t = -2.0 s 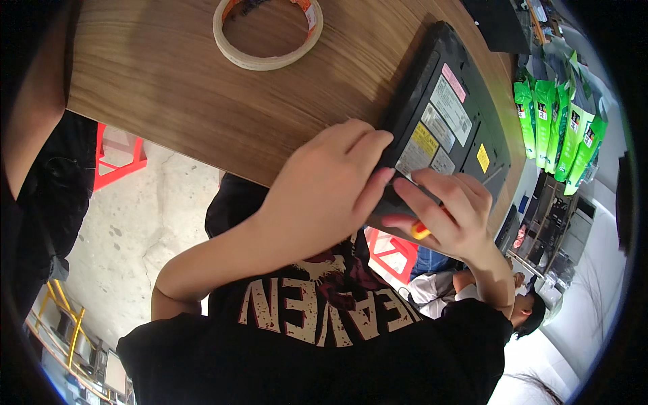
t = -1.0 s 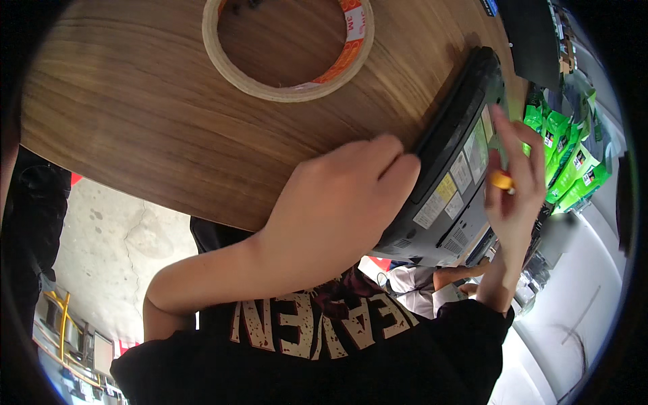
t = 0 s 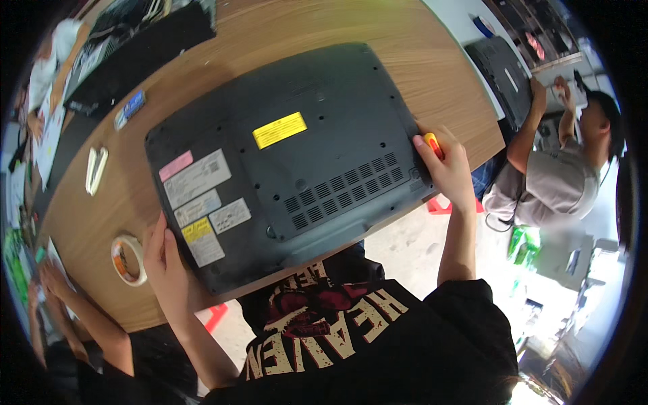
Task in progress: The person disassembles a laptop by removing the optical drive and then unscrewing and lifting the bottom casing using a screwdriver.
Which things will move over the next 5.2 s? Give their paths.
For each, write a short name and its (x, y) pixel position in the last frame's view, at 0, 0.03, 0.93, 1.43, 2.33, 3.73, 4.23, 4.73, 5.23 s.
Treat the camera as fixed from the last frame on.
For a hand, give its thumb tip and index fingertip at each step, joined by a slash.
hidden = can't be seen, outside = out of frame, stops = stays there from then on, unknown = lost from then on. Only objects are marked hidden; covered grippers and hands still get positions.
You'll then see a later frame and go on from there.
screwdriver with yellow and red handle: (432, 145) (432, 147) (426, 151) (432, 146) (433, 145) (117, 208) (112, 249) (125, 235) (110, 186)
silver optical drive: hidden hidden hidden hidden hidden hidden hidden (161, 257) (173, 223)
black laptop: (289, 162) (290, 163) (276, 167) (265, 176) stops
left hand: (168, 231)/(165, 211) (166, 231)/(163, 211) (158, 267)/(160, 250) (185, 255)/(183, 237) (208, 271)/(190, 260) (242, 287)/(202, 261) (247, 287)/(203, 262) (245, 288)/(203, 264) (191, 252)/(172, 234)
right hand: (417, 138)/(416, 127) (415, 140)/(415, 126) (412, 143)/(413, 131) (417, 136)/(420, 130) (419, 137)/(419, 126) (89, 182)/(108, 209) (82, 227)/(108, 248) (101, 224)/(121, 241) (54, 150)/(72, 175)

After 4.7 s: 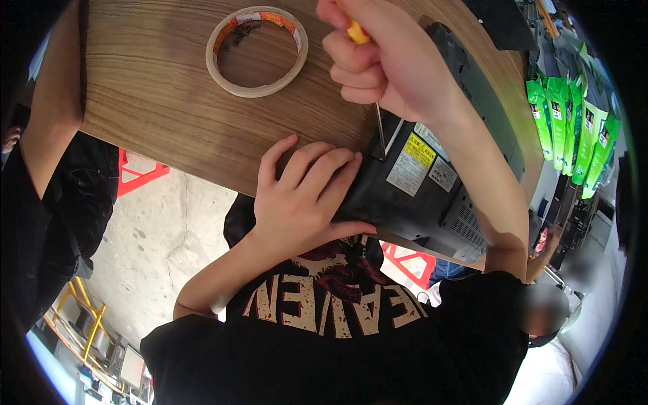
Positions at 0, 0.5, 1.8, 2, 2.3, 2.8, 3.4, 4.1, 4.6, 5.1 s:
screwdriver with yellow and red handle: (359, 36) (547, 113) (514, 257) (510, 256) (508, 258) (499, 254) (496, 299) (503, 280) (527, 255) (531, 264)
silver optical drive: (386, 127) (405, 109) (272, 57) (261, 59) (240, 57) (442, 134) (458, 200) (481, 199) (493, 208) (507, 238)
left hand: (368, 225)/(352, 162) (379, 148)/(385, 111) (222, 66)/(225, 54) (211, 71)/(216, 55) (183, 82)/(187, 57) (432, 123)/(420, 63) (464, 130)/(496, 147) (466, 225)/(484, 146) (480, 236)/(496, 147) (446, 244)/(474, 204)

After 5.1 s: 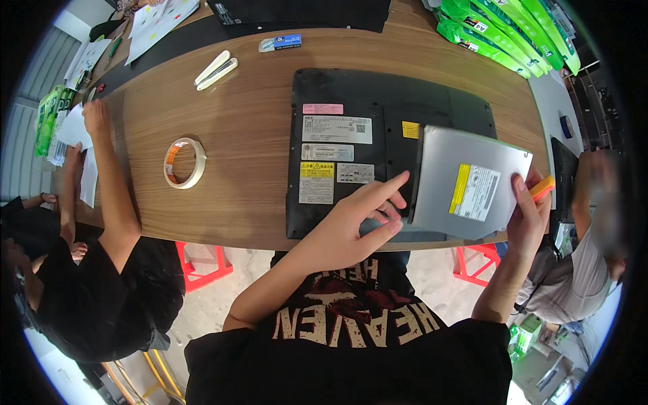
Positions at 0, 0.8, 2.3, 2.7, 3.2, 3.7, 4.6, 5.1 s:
screwdriver with yellow and red handle: (540, 190) (527, 163) (471, 96) (458, 95) (480, 97) (465, 91) (455, 90) (443, 98)
silver optical drive: (469, 185) (443, 171) (439, 159) (440, 164) (442, 164) (441, 162) (442, 164) (454, 173)
left hand: (396, 230)/(407, 179) (390, 232)/(408, 218) (430, 204)/(429, 174) (431, 212)/(432, 170) (433, 208)/(431, 173) (433, 198)/(429, 174) (426, 198)/(425, 172) (405, 125)/(409, 104)
right hand: (518, 174)/(514, 178) (513, 158)/(512, 155) (453, 98)/(468, 78) (457, 89)/(450, 85) (478, 70)/(480, 70) (459, 66)/(459, 92) (449, 81)/(450, 76) (452, 70)/(462, 65)

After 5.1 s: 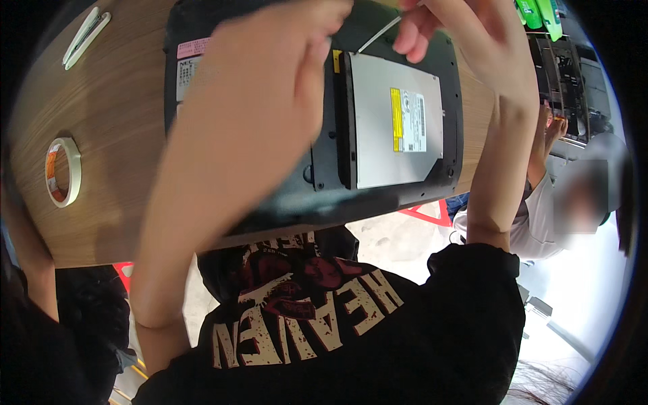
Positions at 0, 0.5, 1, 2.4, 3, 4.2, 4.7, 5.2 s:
screwdriver with yellow and red handle: (397, 19) (398, 49) (398, 49) (448, 25) outside outside outside outside
left hand: (325, 61)/(333, 29) (398, 27)/(401, 31) (403, 27)/(404, 27) (373, 58)/(360, 48) (366, 54)/(341, 41) (316, 51)/(312, 38) (298, 49)/(288, 37) (313, 50)/(325, 31)
right hand: outside outside outside (465, 13)/outside outside (412, 1)/outside (391, 6)/outside outside

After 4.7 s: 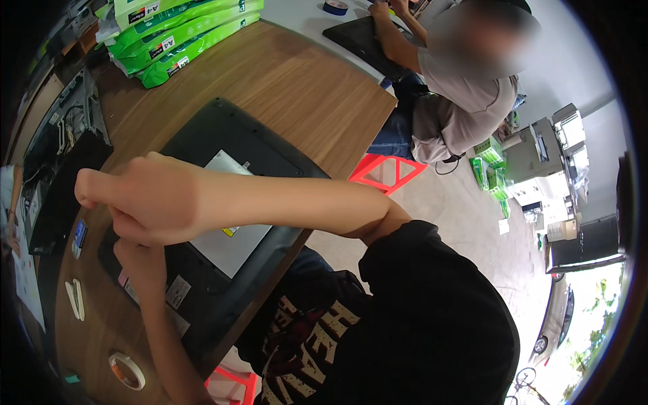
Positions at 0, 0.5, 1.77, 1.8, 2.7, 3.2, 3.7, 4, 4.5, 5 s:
screwdriver with yellow and red handle: (112, 181) (114, 175) (279, 150) (277, 151) (276, 162) (275, 157) (273, 164) (276, 164) (274, 165) (269, 166)
silver optical drive: (225, 229) (225, 229) (206, 223) (205, 225) (138, 339) (139, 331) (138, 330) (142, 334) (156, 325) (142, 323)
left hand: (156, 223)/(148, 221) (157, 221)/(151, 207) (197, 283)/(165, 240) (194, 282)/(167, 243) (134, 365)/(119, 351) (134, 354)/(123, 340) (131, 356)/(118, 342) (133, 357)/(120, 342) (148, 356)/(137, 346) (136, 354)/(125, 343)
right hand: (121, 220)/(103, 199) (123, 189)/(109, 147) (271, 141)/(263, 155) (269, 144)/(261, 156) (268, 152)/(259, 157) (269, 152)/(261, 156) (266, 157)/(265, 159) (269, 156)/(268, 160) (271, 161)/(271, 164) (262, 170)/(262, 170)

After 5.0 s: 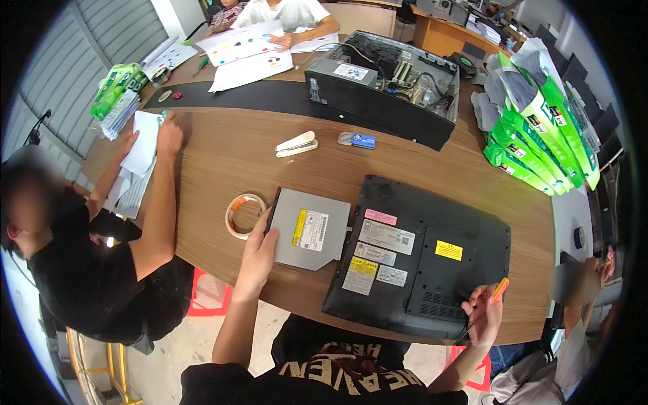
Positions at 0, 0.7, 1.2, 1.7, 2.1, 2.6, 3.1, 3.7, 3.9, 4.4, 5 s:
silver optical drive: (309, 229) (312, 228) (310, 238) (310, 239) (300, 243) (267, 289) (267, 289) (301, 227) (302, 230) (317, 231) hidden
left hand: (276, 228)/(274, 210) (281, 226)/(282, 207) (281, 231)/(278, 213) (284, 225)/(286, 220) (266, 230)/(266, 228) (202, 262)/(233, 265) (231, 282)/(229, 277) (265, 224)/(259, 207) (266, 224)/(261, 208) (288, 222)/(286, 208) (329, 233)/(336, 222)

